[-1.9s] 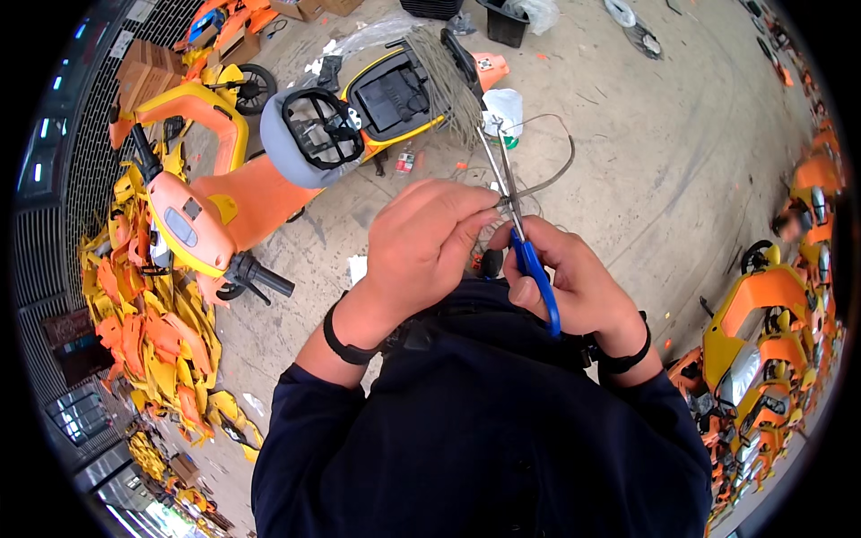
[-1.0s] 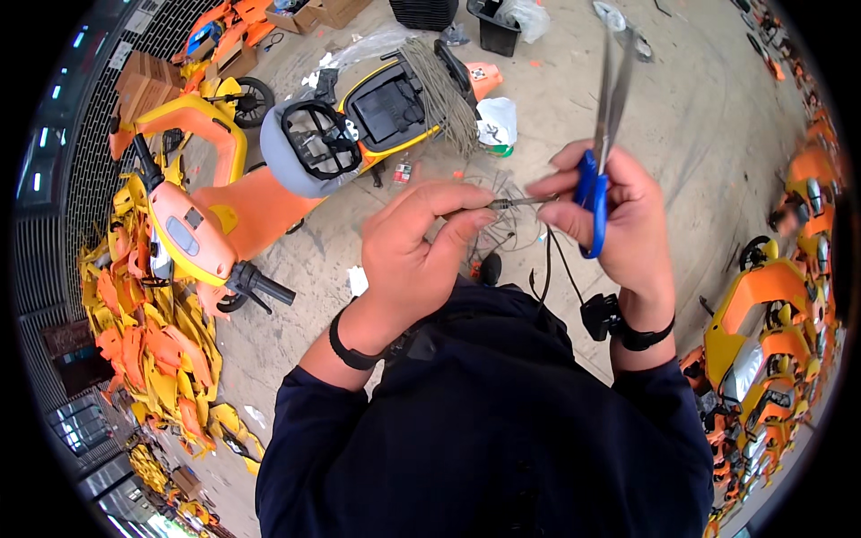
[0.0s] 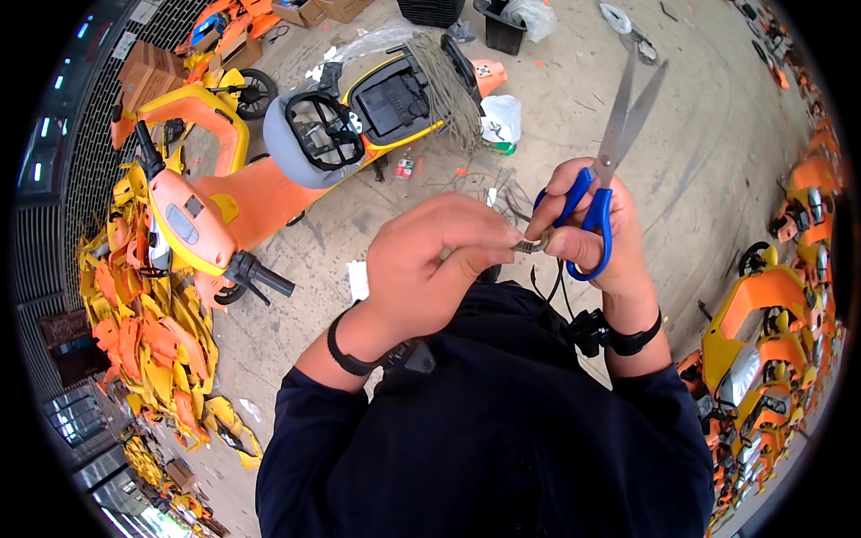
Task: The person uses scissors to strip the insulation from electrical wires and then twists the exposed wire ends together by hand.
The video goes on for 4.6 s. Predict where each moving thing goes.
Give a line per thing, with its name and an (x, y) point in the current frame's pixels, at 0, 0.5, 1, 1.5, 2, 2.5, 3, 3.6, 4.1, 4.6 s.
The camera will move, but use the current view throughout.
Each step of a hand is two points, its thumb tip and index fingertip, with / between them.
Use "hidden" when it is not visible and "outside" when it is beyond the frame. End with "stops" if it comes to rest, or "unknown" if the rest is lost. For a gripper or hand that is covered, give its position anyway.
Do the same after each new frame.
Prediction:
blue-handled scissors: (605, 169) (637, 170) (590, 173) (594, 262) (536, 245) (527, 236) (518, 226) (517, 231) (521, 237) (526, 241)
thin grey cable with red inner wires: (534, 246) (529, 210) (528, 231) (518, 169) (540, 188) (537, 187) (529, 181) (530, 186) (533, 191) (536, 197)
left hand: (498, 244)/(506, 228) (479, 229)/(493, 206) (517, 246)/(524, 224) (487, 203)/(483, 173) (495, 212)/(501, 188) (482, 215)/(502, 190) (477, 211)/(493, 191) (485, 209)/(493, 192) unknown
right hand: (543, 247)/(552, 184) (557, 215)/(578, 165) (536, 229)/(544, 180) (576, 329)/(569, 272) (519, 302)/(504, 255) (505, 293)/(499, 247) (504, 288)/(503, 265) (493, 296)/(494, 256) (496, 295)/(501, 257) (502, 304)/(497, 258)

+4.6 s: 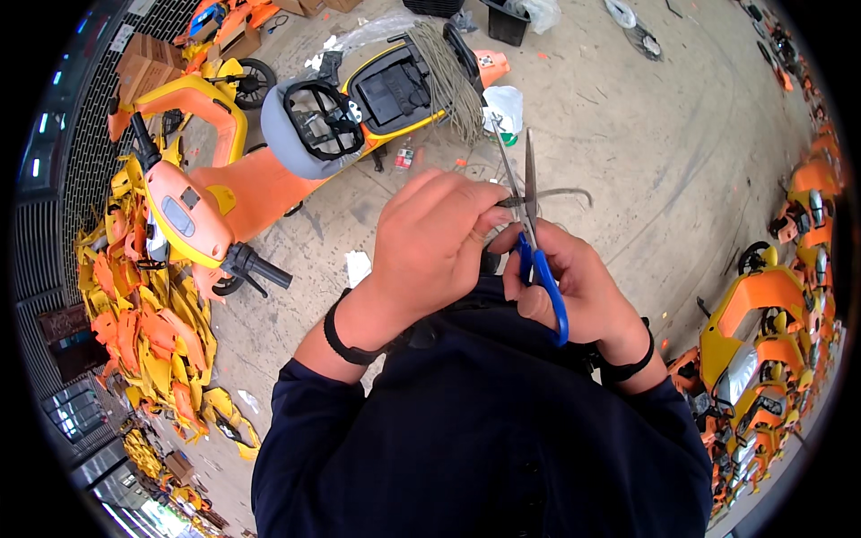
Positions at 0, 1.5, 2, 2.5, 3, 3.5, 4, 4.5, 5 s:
blue-handled scissors: (533, 238) (438, 101) (414, 93) (408, 96) (407, 98) (402, 93) stops
thin grey cable with red inner wires: (543, 192) (339, 212) (339, 211) (345, 214) (342, 208) (347, 168) (408, 143) (513, 190) (533, 217)
left hand: (492, 209)/(499, 194) (324, 229)/(323, 223) (326, 223)/(325, 221) (331, 228)/(331, 224) (326, 225)/(325, 221) (337, 178)/(335, 168) (398, 151)/(393, 140) (490, 199)/(499, 161) (523, 207)/(486, 220)
right hand: (507, 303)/(500, 254) (431, 114)/(448, 103) (401, 107)/(422, 98) (401, 114)/(416, 106) (403, 120)/(417, 109) (354, 147)/(359, 161) (413, 147)/(407, 148) (526, 188)/(509, 221) (558, 227)/(542, 211)

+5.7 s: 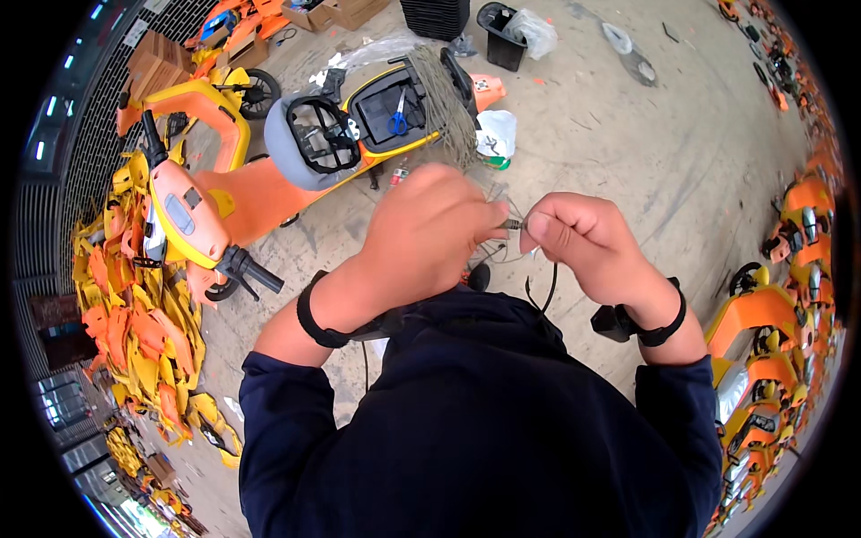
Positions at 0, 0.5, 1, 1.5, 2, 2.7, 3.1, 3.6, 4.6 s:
thin grey cable with red inner wires: (515, 225) (521, 237) (509, 329) (496, 350) (482, 383) (513, 265) (501, 233) (452, 228) (493, 205)
left hand: (497, 232)/(494, 214) (493, 239)/(511, 218) (485, 341)/(484, 321) (441, 358)/(434, 341) (373, 389)/(369, 373) (485, 288)/(485, 346) (531, 242)/(555, 219) (332, 169)/(375, 119) (494, 179)/(526, 144)
right hand: (532, 222)/(528, 236) (530, 239)/(526, 270) (526, 343)/(527, 344) (542, 362)/(549, 359) (582, 380)/(589, 373) (546, 254)/(543, 253) (510, 235)/(494, 233) (496, 260)/(502, 272) (496, 230)/(490, 231)

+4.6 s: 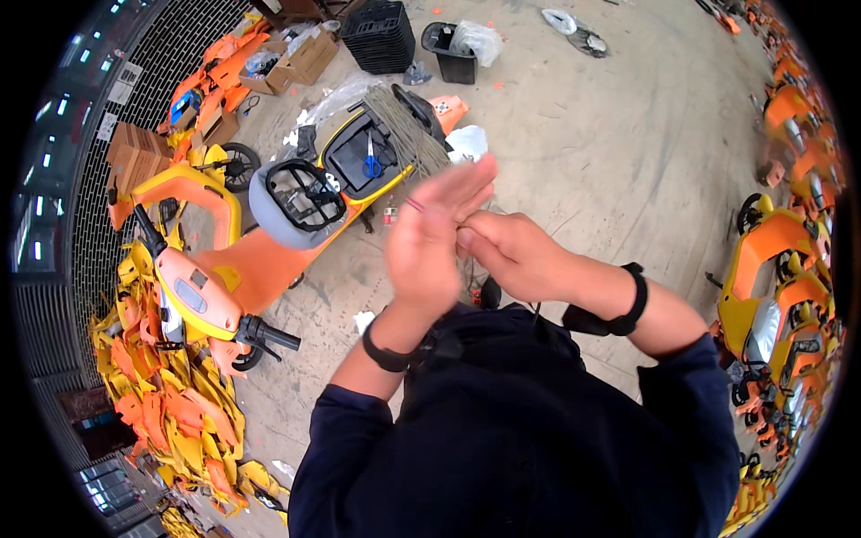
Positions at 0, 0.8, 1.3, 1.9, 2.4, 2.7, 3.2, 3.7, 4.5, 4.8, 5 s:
thin grey cable with red inner wires: (455, 226) (474, 266) (477, 266) (466, 403) (467, 240) (487, 255) (476, 381) (455, 430) (267, 358) (341, 317) (401, 289)
left hand: (444, 204)/(464, 164) (455, 244)/(466, 224) (440, 305)/(462, 326) (363, 422)/(370, 428) (330, 287)/(384, 319) (473, 267)/(468, 256) (401, 403)/(404, 405) (315, 447)/(323, 448) (254, 362)/(264, 374) (345, 316)/(345, 323) (403, 289)/(401, 291)
right hand: (468, 248)/(464, 249) (481, 275)/(490, 280) (519, 229)/(517, 239) (565, 396)/(569, 388) (521, 233)/(524, 244) (500, 258)/(503, 261) (550, 372)/(559, 363) (608, 395)/(618, 386) (603, 201)/(598, 214) (568, 204)/(568, 204) (522, 235)/(522, 244)

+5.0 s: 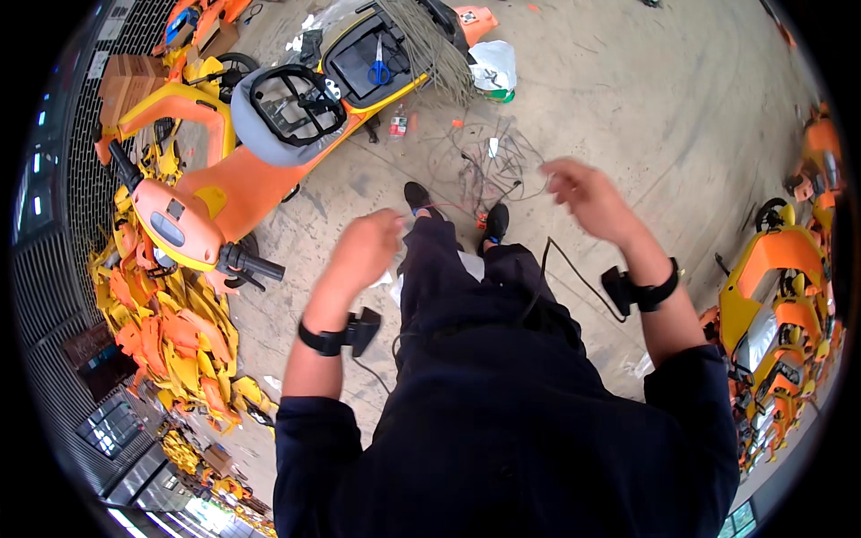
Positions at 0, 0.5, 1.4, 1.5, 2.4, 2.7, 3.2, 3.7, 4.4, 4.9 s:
thin grey cable with red inner wires: (398, 222) (472, 206) (503, 100) (488, 104) (518, 107) (463, 120) (429, 200) (344, 212) (374, 151) (330, 200)
left hand: (400, 223)/(398, 224) (486, 218)/(494, 195) (328, 115)/(372, 96) (294, 108)/(322, 116) (422, 131)/(443, 76) (458, 59)/(489, 31) (392, 149)/(431, 125) (338, 234)/(347, 197) (345, 181)/(355, 184) (319, 207)/(327, 206)
right hand: (551, 177)/(547, 186) (538, 156)/(507, 169) (693, 157)/(681, 158) (698, 156)/(684, 154) (585, 46)/(532, 55) (463, 152)/(447, 166) (451, 230)/(444, 232) (399, 219)/(373, 142) (398, 118)/(397, 121) (389, 87)/(401, 80)

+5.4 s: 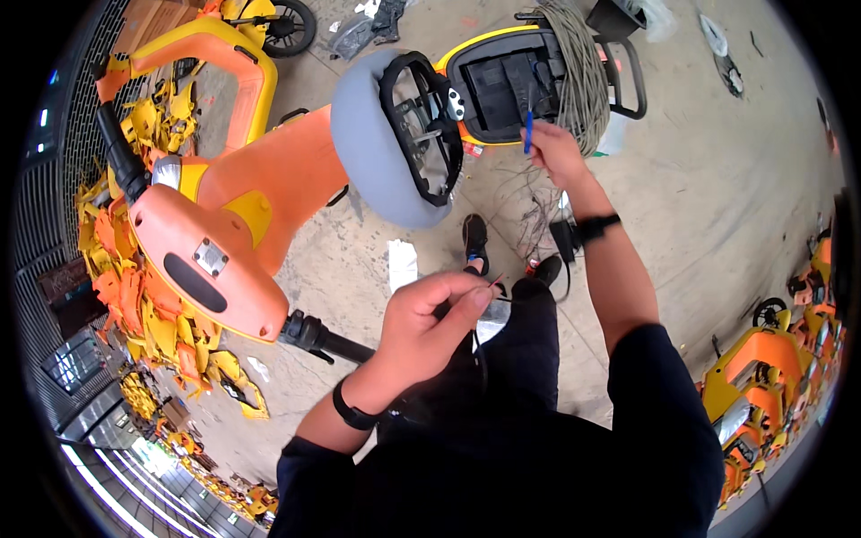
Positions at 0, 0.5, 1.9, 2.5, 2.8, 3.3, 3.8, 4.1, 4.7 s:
blue-handled scissors: (529, 116) (718, 482) (698, 490) (696, 479) (700, 473) (723, 458) (702, 469) stops
thin grey cable with red inner wires: (492, 282) (691, 390) (698, 442) (688, 439) (686, 438) (702, 429) (698, 441) stops
left hand: (480, 293)/(487, 293) (670, 407)/(673, 395) (687, 447)/(695, 441) (674, 445)/(688, 438) (679, 439)/(692, 433) (690, 432)/(707, 426) (697, 445)/(702, 433) (685, 439)/(698, 430) (687, 443)/(696, 440)
right hand: (524, 135)/(520, 130) (649, 500)/(663, 410) (620, 506)/(674, 444) (621, 498)/(688, 443) (625, 495)/(688, 442) (645, 484)/(706, 432) (631, 489)/(694, 433) (629, 486)/(692, 437) (639, 477)/(691, 435)

